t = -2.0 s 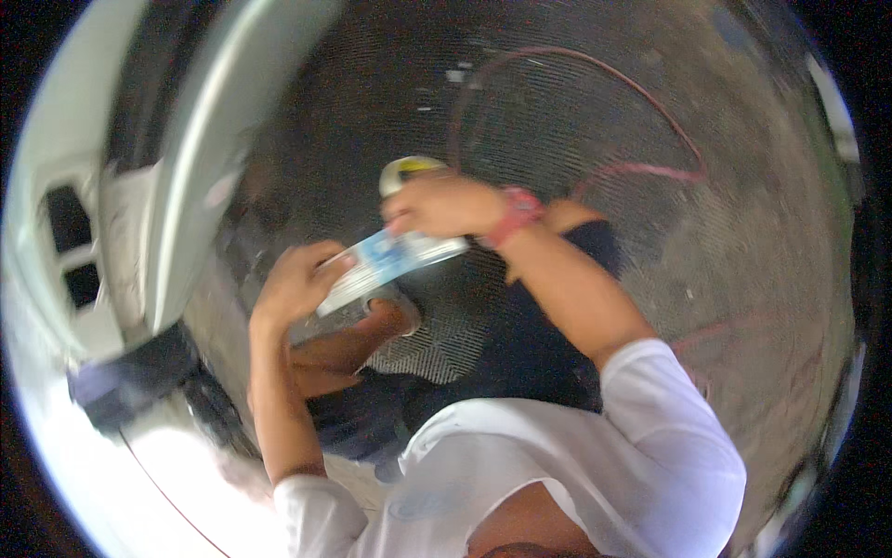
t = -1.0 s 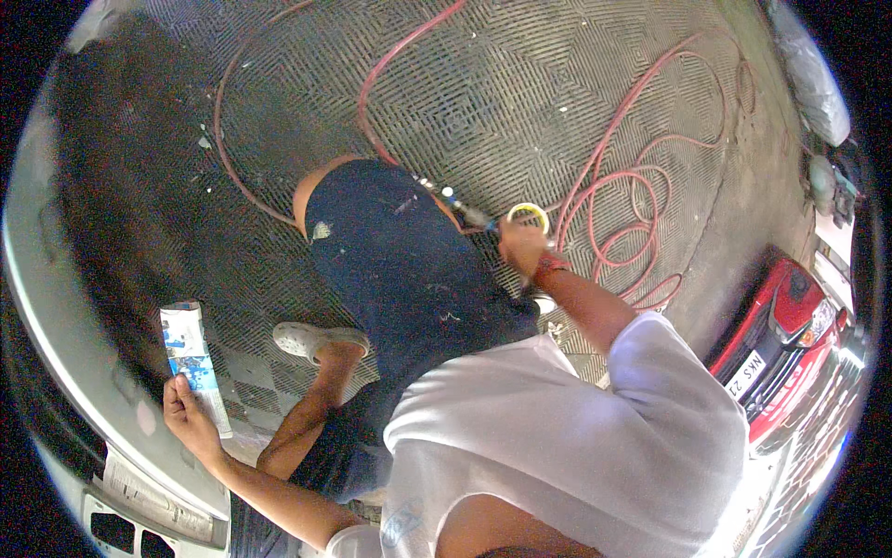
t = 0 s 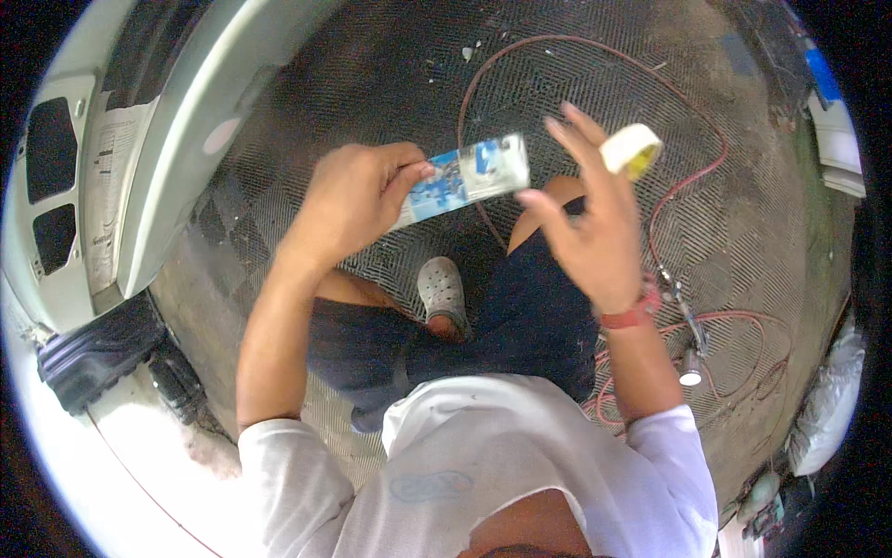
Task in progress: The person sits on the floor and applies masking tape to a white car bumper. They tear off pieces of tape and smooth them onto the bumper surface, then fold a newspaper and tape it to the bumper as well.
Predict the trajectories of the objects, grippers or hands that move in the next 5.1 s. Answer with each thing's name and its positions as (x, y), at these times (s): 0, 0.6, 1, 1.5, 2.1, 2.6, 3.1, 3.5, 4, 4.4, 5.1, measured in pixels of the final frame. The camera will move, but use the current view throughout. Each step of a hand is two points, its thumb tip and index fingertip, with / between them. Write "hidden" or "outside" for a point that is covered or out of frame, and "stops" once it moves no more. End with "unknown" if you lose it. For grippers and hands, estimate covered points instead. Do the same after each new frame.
masking tape roll: (631, 151) (531, 157) (517, 105) (539, 85) (550, 57) (500, 78) (509, 81) (519, 57) (527, 91) (540, 125) (679, 84)
long newspaper strip: (449, 181) (473, 135) (461, 164) (486, 121) (512, 123) (502, 152) (481, 136) (481, 133) (525, 182) (532, 216) (356, 171)
left hand: (420, 167)/(413, 169) (448, 145)/(457, 129) (431, 105)/(445, 104) (444, 72)/(466, 58) (486, 75)/(497, 86) (455, 111)/(456, 124) (455, 107)/(449, 98) (452, 142)/(446, 142) (499, 157)/(486, 158) (510, 180)/(504, 194) (315, 142)/(318, 132)
right hand: (533, 197)/(556, 125) (486, 150)/(489, 146) (494, 117)/(486, 111) (498, 83)/(515, 57) (511, 72)/(517, 76) (474, 98)/(481, 107) (472, 134)/(464, 101) (497, 111)/(494, 105) (521, 158)/(525, 147) (529, 189)/(529, 184) (657, 81)/(642, 88)

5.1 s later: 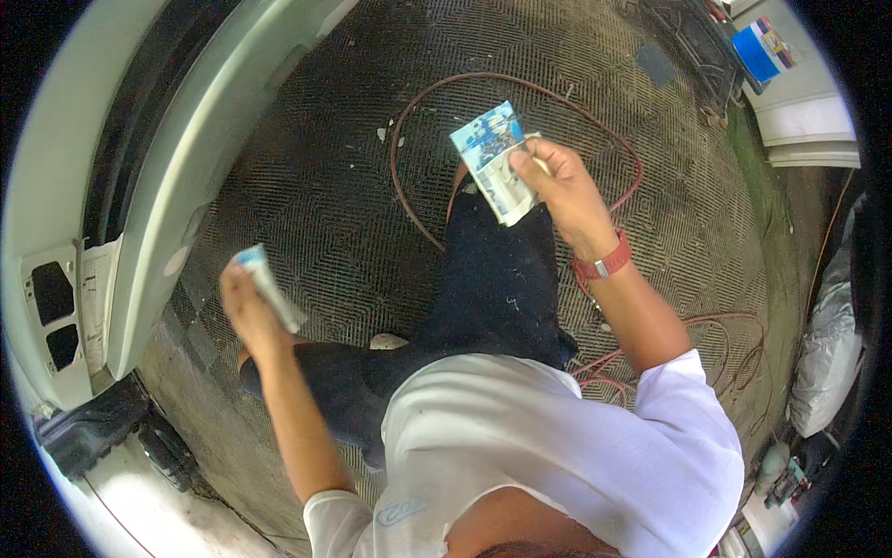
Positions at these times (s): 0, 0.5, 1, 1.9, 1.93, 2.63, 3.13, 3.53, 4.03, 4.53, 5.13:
masking tape roll: (534, 148) (573, 179) (586, 184) (430, 160) (427, 161) (396, 167) (377, 175) (368, 198) (380, 207) (342, 221) (334, 241)
long newspaper strip: (270, 286) (384, 201) (391, 199) (373, 199) (375, 204) (369, 190) (336, 230) (320, 273) (272, 295) (284, 271) (317, 272)
small folded newspaper piece: (496, 160) (559, 126) (575, 135) (568, 166) stops
left hand: (235, 269)/(238, 258) (367, 213)/(344, 179) (379, 214)/(339, 178) (375, 240)/(334, 216) (395, 251)/(345, 218) (403, 291)/(312, 219) (318, 243)/(329, 230) (265, 267)/(269, 260) (154, 309)/(153, 298) (216, 283)/(208, 262) (294, 262)/(284, 256)
right hand: (505, 156)/(495, 164) (573, 135)/(563, 135) (594, 141)/(585, 140) (394, 200)/(397, 196) (387, 198)/(391, 196) (369, 205)/(374, 209) (349, 207)/(340, 206) (362, 259)/(366, 244) (384, 263)/(389, 249) (349, 236)/(331, 179) (329, 256)/(331, 248)

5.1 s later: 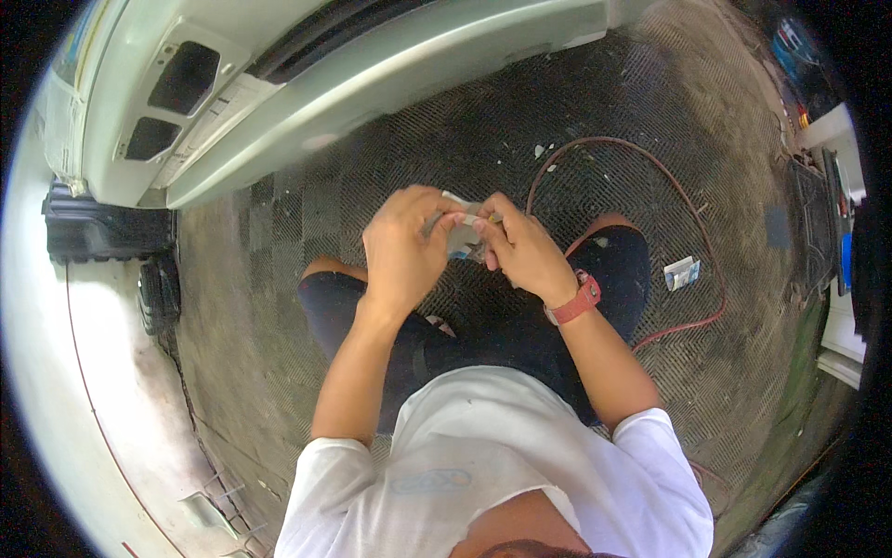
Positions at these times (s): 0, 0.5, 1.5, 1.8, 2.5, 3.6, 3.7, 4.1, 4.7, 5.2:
masking tape roll: (491, 219) hidden hidden hidden (471, 229) hidden hidden hidden (481, 236) (459, 261)
long newspaper strip: (463, 234) (442, 253) (414, 235) (397, 247) (427, 264) (355, 315) (354, 316) (349, 323) (366, 311) (348, 335)
left hand: (452, 214)/(446, 204) (430, 226)/(433, 212) (361, 174)/(352, 187) (363, 180)/(351, 198) (428, 251)/(431, 211) (391, 278)/(391, 271) (389, 279)/(389, 272) (369, 282)/(367, 275) (342, 294)/(336, 279) (344, 317)/(332, 314)
right hand: (481, 228)/(483, 224) (444, 221)/(464, 233) (486, 256)/(480, 226) (468, 246)/(456, 244) (447, 249)/(458, 249) (447, 305)/(433, 309) (443, 304)/(434, 312) (441, 297)/(440, 311) (442, 267)/(452, 265) (434, 298)/(431, 282)

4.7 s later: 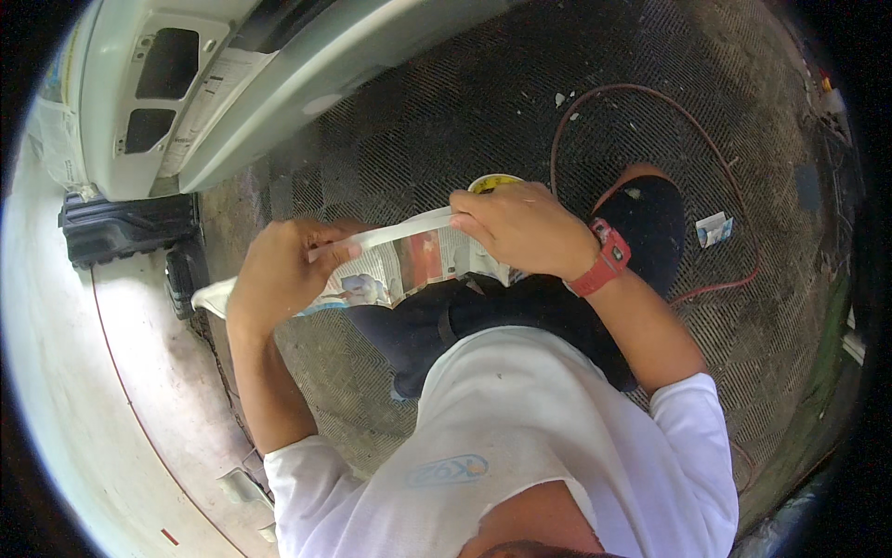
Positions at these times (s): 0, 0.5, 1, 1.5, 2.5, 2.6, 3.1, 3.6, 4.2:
masking tape roll: (496, 186) (473, 213) hidden hidden (444, 198) (478, 147) (470, 140) (477, 147) (486, 155)
long newspaper strip: (376, 272) (360, 299) (356, 299) (356, 309) (389, 286) (387, 275) (390, 275) (398, 277) (416, 255)
left hand: (350, 257)/(345, 242) (357, 280)/(344, 278) (352, 292)/(342, 283) (346, 305)/(337, 290) (393, 241)/(391, 216) (382, 237)/(388, 215) (385, 244)/(395, 221) (430, 222)/(409, 188) (428, 234)/(435, 212)
right hand: (455, 221)/(467, 218) (448, 255)/(444, 238) (426, 235)/(395, 210) (412, 238)/(413, 245) (447, 238)/(431, 206) (462, 208)/(432, 165) (459, 181)/(467, 174) (459, 216)/(464, 207) (476, 196)/(451, 176)

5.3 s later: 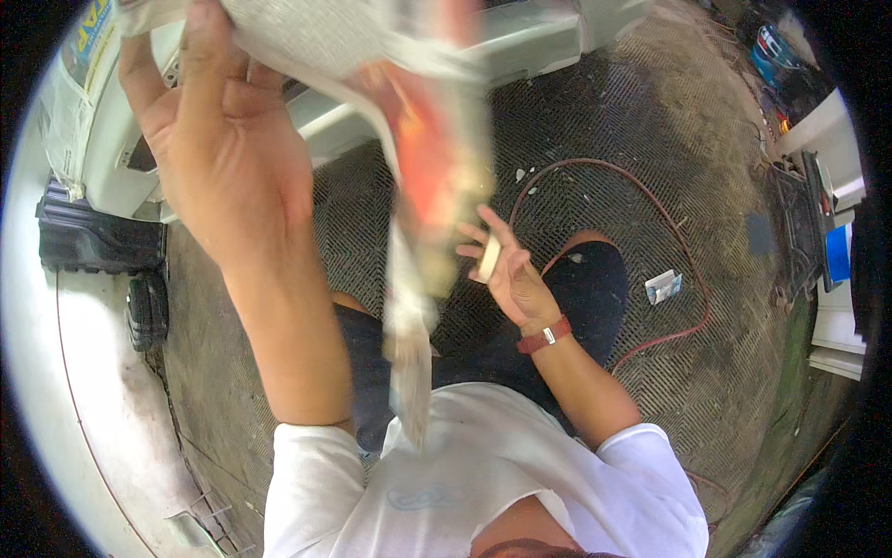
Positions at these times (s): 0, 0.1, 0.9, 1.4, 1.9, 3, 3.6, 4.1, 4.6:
masking tape roll: (488, 258) (470, 250) (563, 140) (613, 47) (609, 46) hidden (615, 56) (629, 58) (633, 11)
long newspaper strip: (411, 126) (366, 93) (356, 203) (339, 62) (343, 58) (339, 40) (322, 54) (355, 74) (406, 100)
left hand: (193, 42)/(150, 31) (167, 43)/(109, 65) (141, 217)/(136, 218) (239, 179)/(245, 167) (228, 185)/(213, 186) (221, 219)/(224, 211) (227, 233)/(230, 222) (215, 232)/(215, 220) (326, 262)/(325, 251)
right hand: (525, 252)/(482, 209) (529, 253)/(466, 202) (514, 158)/(506, 142) (530, 23)/(541, 25) (522, 4)/(537, 8) (548, 9)/(540, 4) (561, 20)/(546, 20) (580, 16)/(566, 11) (580, 10)/(570, 4)

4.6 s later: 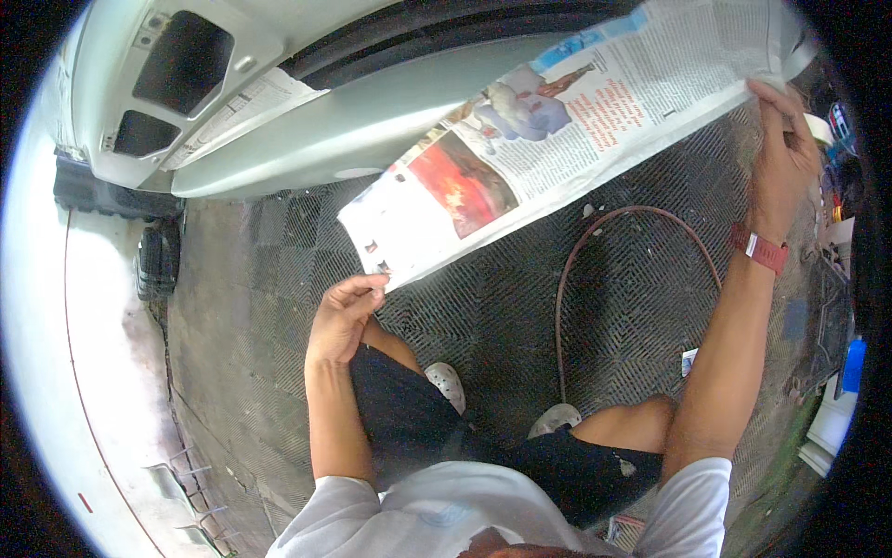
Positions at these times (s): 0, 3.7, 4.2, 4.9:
long newspaper strip: (537, 126) (405, 56) (424, 88) (475, 26)
left hand: (372, 292)/(373, 279) (457, 154)/(450, 73) (490, 136)/(488, 56) (528, 142)/(539, 57)
right hand: (766, 94)/(755, 80) (725, 83)/(714, 71) (740, 81)/(729, 77) (724, 79)/(716, 75)

